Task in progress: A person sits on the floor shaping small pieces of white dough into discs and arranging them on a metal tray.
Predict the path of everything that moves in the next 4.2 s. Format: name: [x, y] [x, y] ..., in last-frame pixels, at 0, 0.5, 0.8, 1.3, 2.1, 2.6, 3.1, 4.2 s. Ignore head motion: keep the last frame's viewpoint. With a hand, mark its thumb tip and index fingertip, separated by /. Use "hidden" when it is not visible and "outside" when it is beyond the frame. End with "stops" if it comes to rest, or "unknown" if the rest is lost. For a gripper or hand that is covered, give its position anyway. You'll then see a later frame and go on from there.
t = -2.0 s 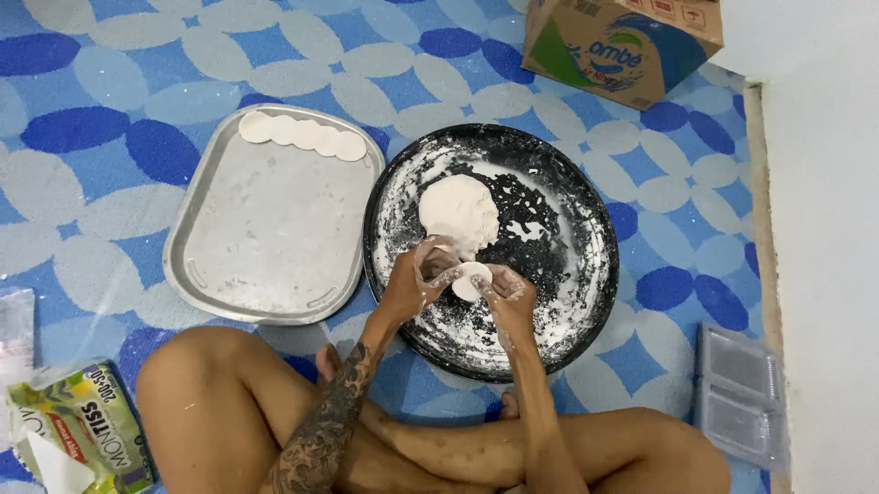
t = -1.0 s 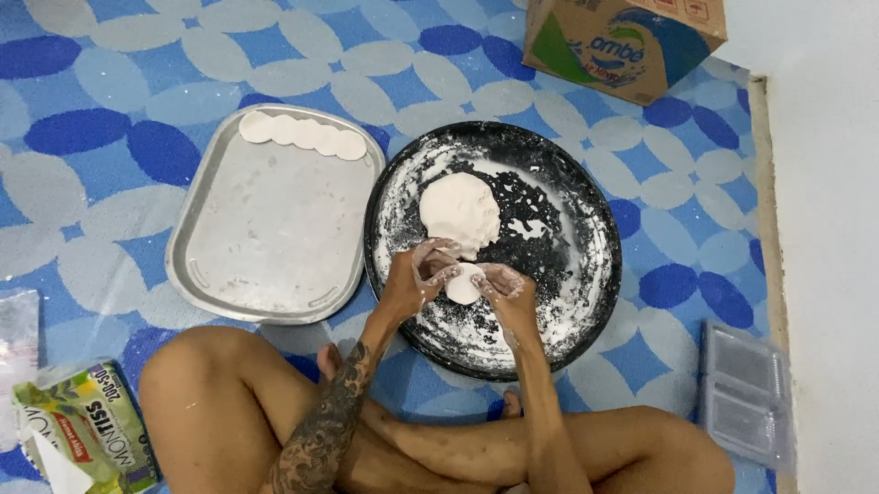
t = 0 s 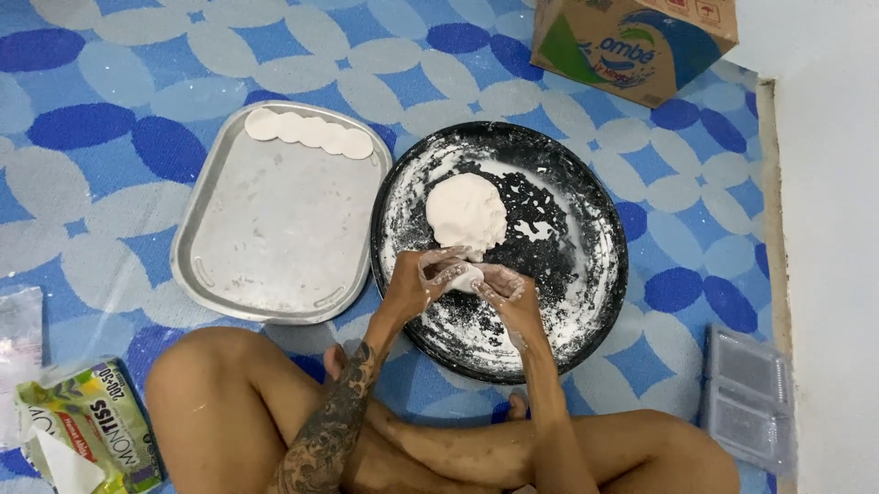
flat white dough disc: [467, 279] [440, 255] [403, 205] [286, 179] [261, 156] [246, 141] stops
left hand: [452, 281]/[458, 259] [428, 247]/[430, 230] [385, 204]/[381, 187] [266, 175]/[265, 163] [251, 143]/[247, 126] [418, 216]/[430, 188] [455, 250]/[463, 197] [461, 247]/[465, 199]
right hand: [476, 287]/[478, 272] [445, 248]/[445, 239] [408, 205]/[412, 194] [291, 173]/[296, 166] [288, 158]/[287, 143] [492, 194]/[496, 181] [497, 213]/[506, 204] [509, 215]/[514, 209]

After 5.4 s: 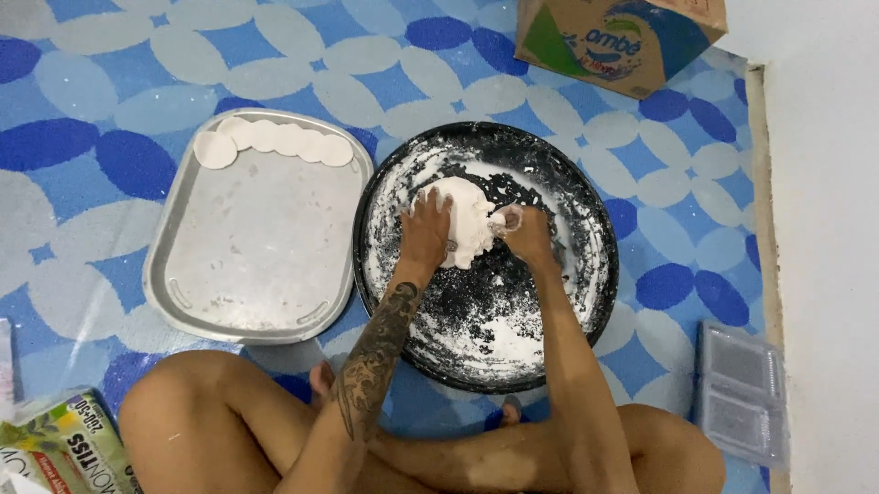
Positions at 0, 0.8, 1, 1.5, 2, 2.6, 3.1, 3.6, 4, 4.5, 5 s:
small white dough piece: [497, 221] [470, 287] [470, 292] [469, 290] [464, 306] [467, 303] [459, 303] [464, 301] [466, 293] [454, 299] [461, 301]
left hand: [449, 250]/[448, 200] [404, 270]/[392, 222] [419, 285]/[412, 241] [429, 271]/[413, 241] [431, 283]/[420, 249] [425, 276]/[416, 245] [423, 283]/[415, 251] [424, 275]/[416, 245] [429, 273]/[418, 242] [426, 276]/[416, 246] [407, 266]/[401, 245]
right hand: [492, 226]/[498, 216] [478, 305]/[466, 288] [484, 304]/[473, 291] [467, 307]/[468, 288] [467, 324]/[462, 317] [467, 311]/[468, 298] [466, 323]/[458, 305] [461, 315]/[457, 295] [465, 300]/[461, 295] [464, 303]/[461, 296] [458, 307]/[454, 291]

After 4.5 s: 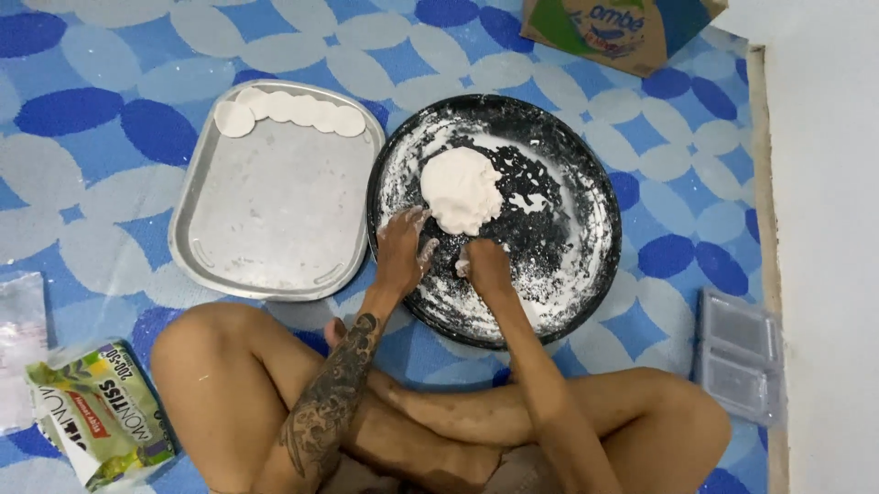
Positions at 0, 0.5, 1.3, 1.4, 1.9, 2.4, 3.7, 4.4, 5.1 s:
small white dough piece: [463, 265] [471, 260] [478, 252] [476, 262] [465, 265] [462, 266] [475, 265] stops
left hand: [438, 235]/[429, 206] [419, 226]/[413, 207] [427, 234]/[415, 204] [431, 233]/[417, 204] [428, 250]/[421, 244] [429, 251]/[429, 230] [430, 234]/[428, 233] [432, 244]/[428, 215] [432, 243]/[429, 215]

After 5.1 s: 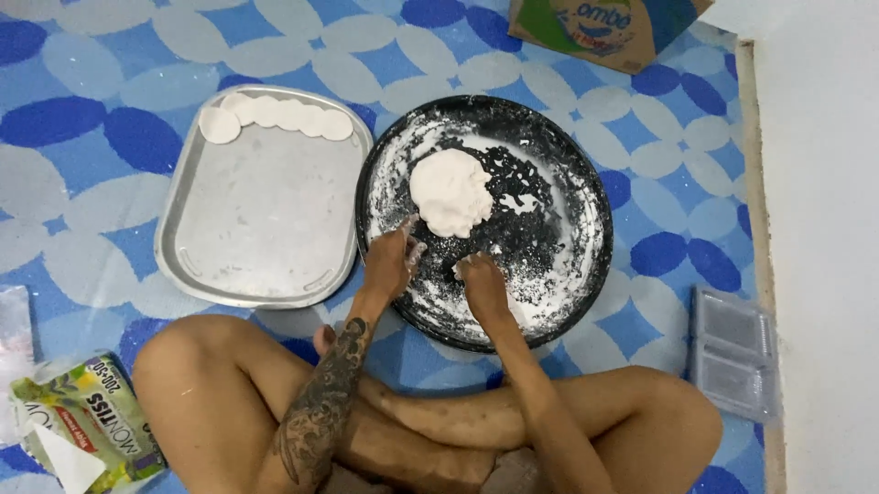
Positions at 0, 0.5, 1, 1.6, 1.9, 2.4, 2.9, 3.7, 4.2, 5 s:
left hand: [420, 246]/[416, 219] [414, 243]/[410, 214] [419, 239]/[415, 226] [410, 246]/[408, 234] [413, 242]/[412, 220] [414, 237]/[412, 221] [409, 247]/[405, 231] [441, 269]/[440, 263] [450, 273]/[450, 264] [447, 285]/[459, 270]
right hand: [468, 275]/[459, 264] [466, 271]/[463, 260] [463, 284]/[459, 274] [465, 269]/[464, 256] [470, 276]/[461, 265] [455, 272]/[456, 260] [458, 274]/[452, 266] [474, 276]/[470, 261] [472, 273]/[468, 269] [478, 257]/[476, 265]

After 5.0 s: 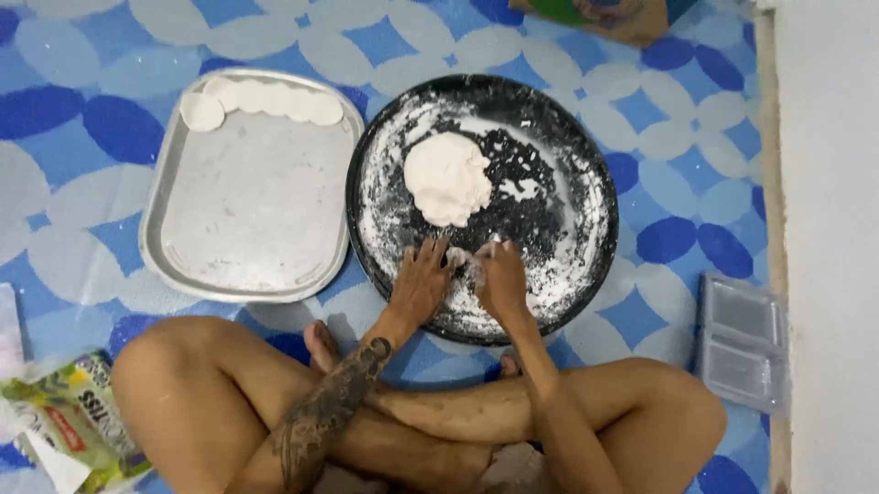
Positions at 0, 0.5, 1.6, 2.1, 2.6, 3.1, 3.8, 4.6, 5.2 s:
left hand: [443, 279]/[456, 263] [447, 275]/[448, 261] [451, 255]/[443, 255] [453, 255]/[445, 252] [454, 260]/[451, 260] [446, 256]/[445, 253] [439, 255]/[439, 260] [432, 246]/[436, 248] [446, 254]/[439, 255]
right hand: [477, 250]/[474, 258] [472, 264]/[473, 254] [476, 250]/[476, 244] [467, 263]/[469, 260] [468, 265]/[472, 267] [477, 269]/[474, 261] [471, 270]/[471, 262] [469, 281]/[460, 259] [464, 261]/[466, 250]

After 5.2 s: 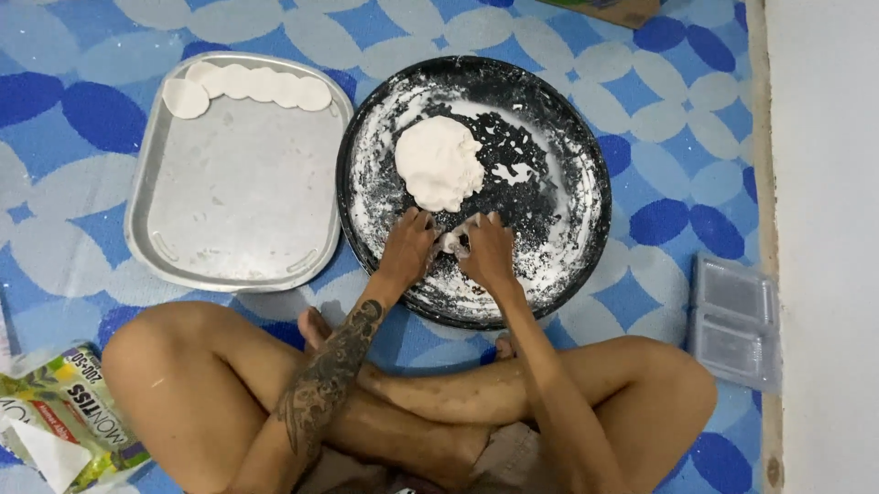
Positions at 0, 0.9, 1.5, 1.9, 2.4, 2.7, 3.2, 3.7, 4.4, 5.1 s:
small white dough piece: [450, 242] [501, 262] [495, 264] [498, 268] [500, 265] [499, 266] [494, 265] [494, 266] [479, 259] [459, 247]
left hand: [438, 239]/[431, 240] [450, 251]/[451, 224] [426, 254]/[432, 234] [447, 250]/[453, 229] [449, 250]/[450, 237] [445, 253]/[449, 239] [450, 256]/[456, 239] [447, 254]/[451, 240] [451, 248]/[450, 240] [440, 248]/[446, 223]
right hand: [456, 245]/[458, 235] [503, 270]/[498, 261] [497, 274]/[497, 261] [494, 270]/[493, 265] [508, 276]/[494, 264] [501, 295]/[482, 275] [491, 280]/[499, 264] [494, 276]/[494, 268] [486, 255]/[484, 254] [460, 257]/[465, 236]

